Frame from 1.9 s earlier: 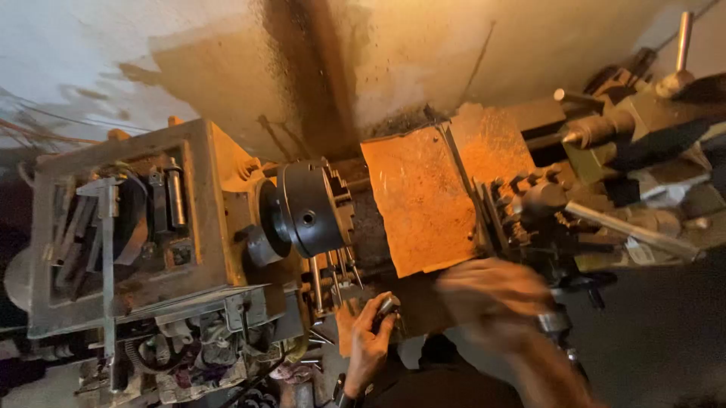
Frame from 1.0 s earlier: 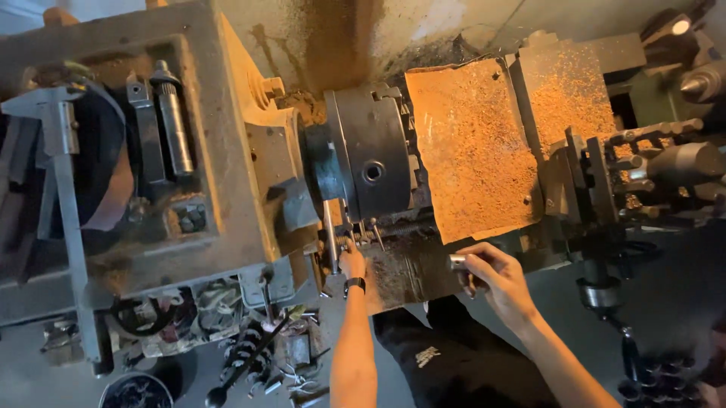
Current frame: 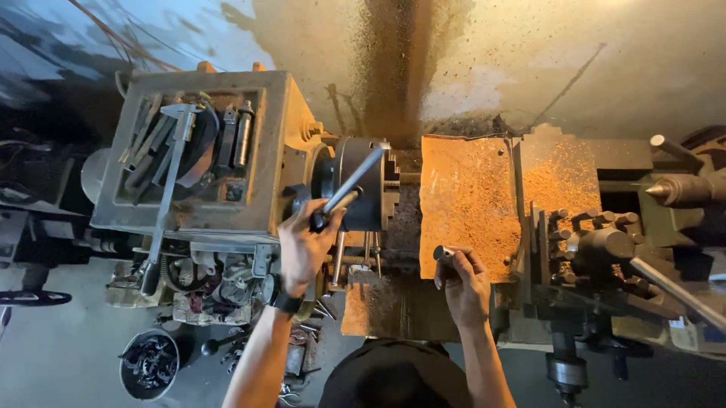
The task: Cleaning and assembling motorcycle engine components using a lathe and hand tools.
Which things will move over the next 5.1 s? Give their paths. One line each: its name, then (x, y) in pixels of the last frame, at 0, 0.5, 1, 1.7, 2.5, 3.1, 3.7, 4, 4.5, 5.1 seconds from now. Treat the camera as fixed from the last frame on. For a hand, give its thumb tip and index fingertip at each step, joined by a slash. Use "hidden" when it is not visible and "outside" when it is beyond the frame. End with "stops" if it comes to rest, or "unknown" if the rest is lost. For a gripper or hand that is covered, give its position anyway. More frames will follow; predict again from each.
small metal pin: (442, 254) (431, 244) (442, 255) (437, 239) (432, 222) (413, 187) (401, 187) stops
T-handle chuck key: (340, 195) (365, 142) (368, 136) (354, 165) (340, 155) (344, 153) (336, 162) (341, 162) (331, 162) (343, 147)
left hand: (341, 213)/(328, 207) (363, 147)/(346, 145) (373, 138)/(347, 134) (467, 155)/(442, 106) (290, 219)/(308, 215) (416, 251)/(421, 241) (371, 82)/(369, 76) (380, 263)/(387, 257) (292, 70)/(307, 47) (421, 285)/(410, 268)
right hand: (460, 255)/(445, 250) (445, 249)/(433, 244) (450, 257)/(443, 248) (427, 195)/(422, 194) (442, 220)/(432, 219) (420, 188)/(413, 186) (399, 187)/(396, 186) (401, 189)/(399, 187) (398, 187)/(397, 185) (434, 174)/(428, 173)

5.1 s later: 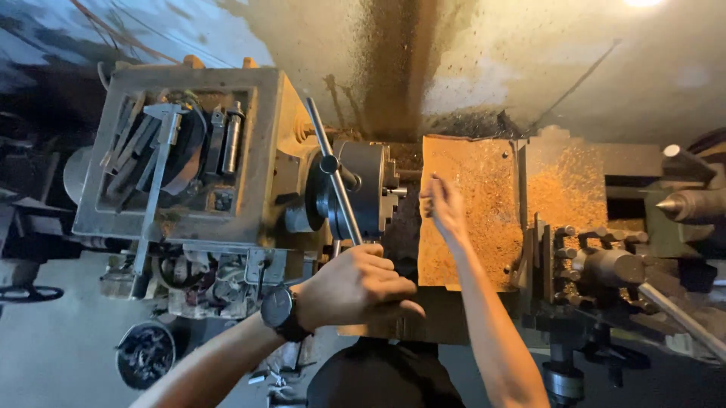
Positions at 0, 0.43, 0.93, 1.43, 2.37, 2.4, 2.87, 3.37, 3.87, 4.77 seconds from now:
T-handle chuck key: (330, 165) (335, 176) (343, 197) (352, 318) (347, 263) stops
curled sandpaper strip: (193, 153) (193, 153) (193, 153) (193, 153) (193, 153) (193, 153) (187, 133) (351, 231) (452, 299) outside
lathe switch lever: (261, 273) (261, 273) (261, 273) (261, 273) (261, 273) (261, 273) (261, 273) (250, 286) (261, 284) hidden
left hand: (413, 316)/(401, 297) (333, 59)/(357, 80) (347, 225)/(320, 190) (348, 327)/(348, 313) (358, 291)/(365, 281) (354, 294)/(359, 283) (298, 321)/(304, 309) (258, 295)/(245, 293) (292, 302)/(274, 293) (494, 377)/(511, 357)
right hand: (432, 182)/(425, 179) (329, 245)/(322, 249) (373, 248)/(374, 225) (375, 326)/(362, 307) (345, 279)/(342, 271) (330, 274)/(327, 266) (195, 172)/(176, 168) (361, 269)/(345, 264) (446, 307)/(449, 305) outside

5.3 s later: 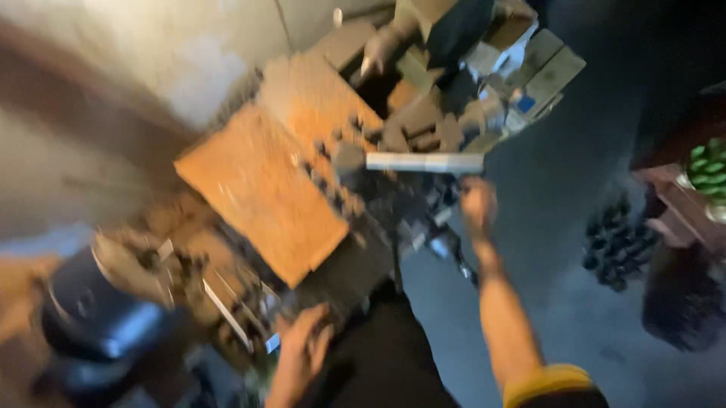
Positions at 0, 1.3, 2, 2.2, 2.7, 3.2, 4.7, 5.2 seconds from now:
curled sandpaper strip: hidden (287, 280) (230, 247) (213, 231) (199, 241) (201, 242) (202, 243) (186, 237)
left hand: (327, 331)/(322, 309) outside (242, 267)/(250, 250) (216, 256)/(221, 249) (206, 242)/(209, 232) (213, 241)/(217, 233) (217, 240)/(226, 240) (234, 274)/(246, 263)
right hand: (473, 200)/(478, 202) (277, 293)/(272, 289) (213, 236)/(213, 231) (192, 228)/(191, 220) (185, 247)/(171, 229) (181, 250)/(163, 237) (184, 244)/(169, 243) (185, 243)/(165, 244)

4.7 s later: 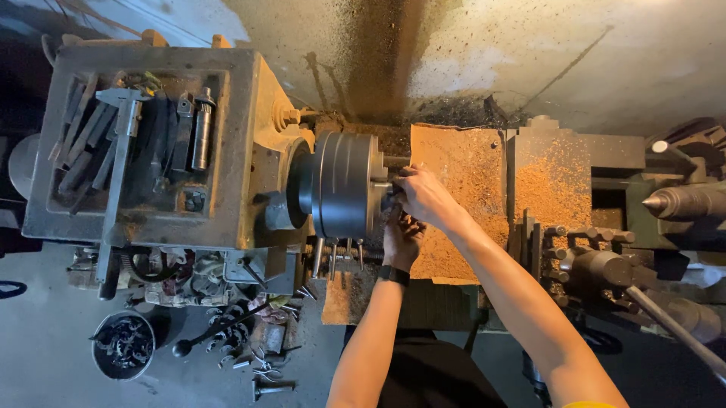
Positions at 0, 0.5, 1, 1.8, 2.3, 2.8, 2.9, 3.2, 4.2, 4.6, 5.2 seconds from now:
T-handle chuck key: (332, 258) (332, 258) (332, 258) (332, 258) (332, 258) (332, 258) (332, 258) (335, 250) (317, 148) (341, 165) (341, 168)
curled sandpaper strip: (390, 197) (399, 190) (400, 189) (372, 289) (137, 130) (151, 158) stops
left hand: (398, 204)/(404, 210) (406, 247)/(418, 246) (281, 284)/(280, 283) (348, 327)/(348, 311) (151, 171)/(147, 164) (316, 302)/(324, 297) (348, 284)/(345, 283) (340, 251)/(334, 263) (310, 121)/(292, 137) (347, 180)/(310, 130) (344, 175)/(313, 183)
right hand: (401, 197)/(393, 187) (403, 198)/(391, 186) (401, 199)/(397, 189) (378, 332)/(375, 287) (338, 338)/(356, 292) (343, 334)/(342, 308) (349, 332)/(348, 309) (371, 331)/(369, 309) (415, 328)/(414, 310) (457, 278)/(454, 262) (400, 204)/(403, 188)

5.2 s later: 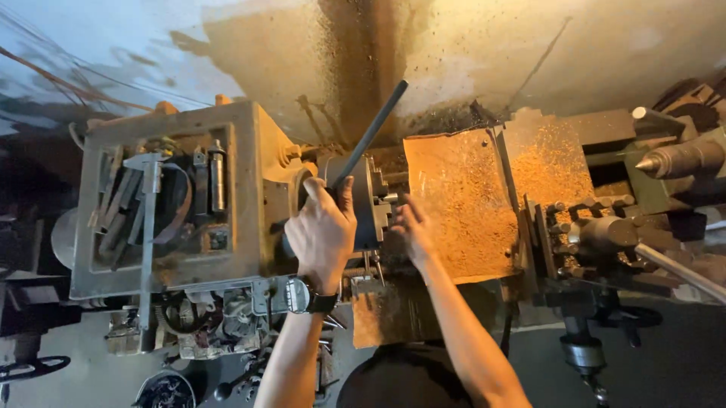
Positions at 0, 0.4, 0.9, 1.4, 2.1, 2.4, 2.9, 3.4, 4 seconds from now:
small metal pin: (391, 197) (418, 197) (386, 198) stops
T-handle chuck key: (344, 176) (346, 172) (346, 176) (343, 188) (329, 220) (345, 284) (349, 264) (350, 276) (350, 276)
curled sandpaper strip: (181, 204) (181, 204) (181, 204) (181, 204) (181, 204) (181, 204) (181, 204) (181, 204) (249, 167)
left hand: (347, 179)/(322, 191) (348, 180)/(323, 192) (352, 177)/(324, 187) (355, 183)/(324, 193) (344, 209)/(342, 186) (354, 302)/(355, 297) (355, 270)/(349, 266) (360, 289)/(356, 281) (273, 309)/(272, 316)
right hand: (405, 206)/(406, 192) (422, 199)/(414, 191) (399, 197)/(392, 193) (404, 183)/(400, 175) (339, 278)/(333, 270) (403, 313)/(398, 303) (397, 331)/(393, 313) (349, 279)/(344, 270) (267, 206)/(260, 198)

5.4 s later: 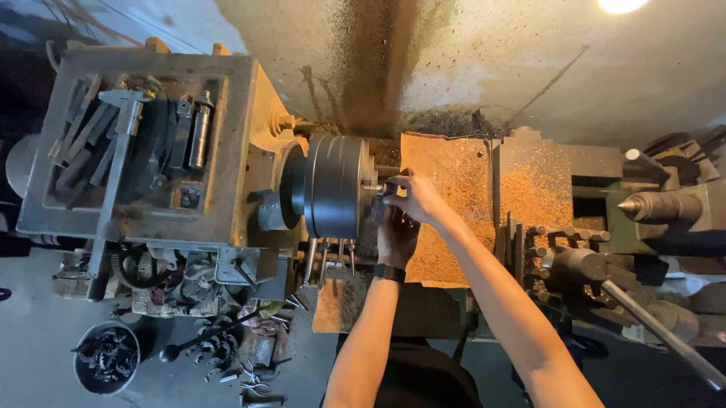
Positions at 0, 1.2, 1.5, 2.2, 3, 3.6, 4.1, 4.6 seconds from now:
curled sandpaper strip: (382, 199) (384, 201) (385, 203) (385, 204) (391, 195) (354, 293) (229, 243) (129, 153)
left hand: (388, 204)/(397, 197) (388, 209)/(393, 210) (389, 208)/(394, 209) (387, 208)/(395, 207) (292, 289)/(289, 290) (279, 309)/(278, 296) (234, 247)/(237, 239) (211, 256)/(218, 248)
right hand: (387, 202)/(388, 181) (393, 203)/(383, 179) (395, 202)/(383, 181) (394, 202)/(384, 186) (394, 202)/(385, 192) (369, 312)/(371, 281) (339, 330)/(362, 281) (345, 326)/(348, 303)

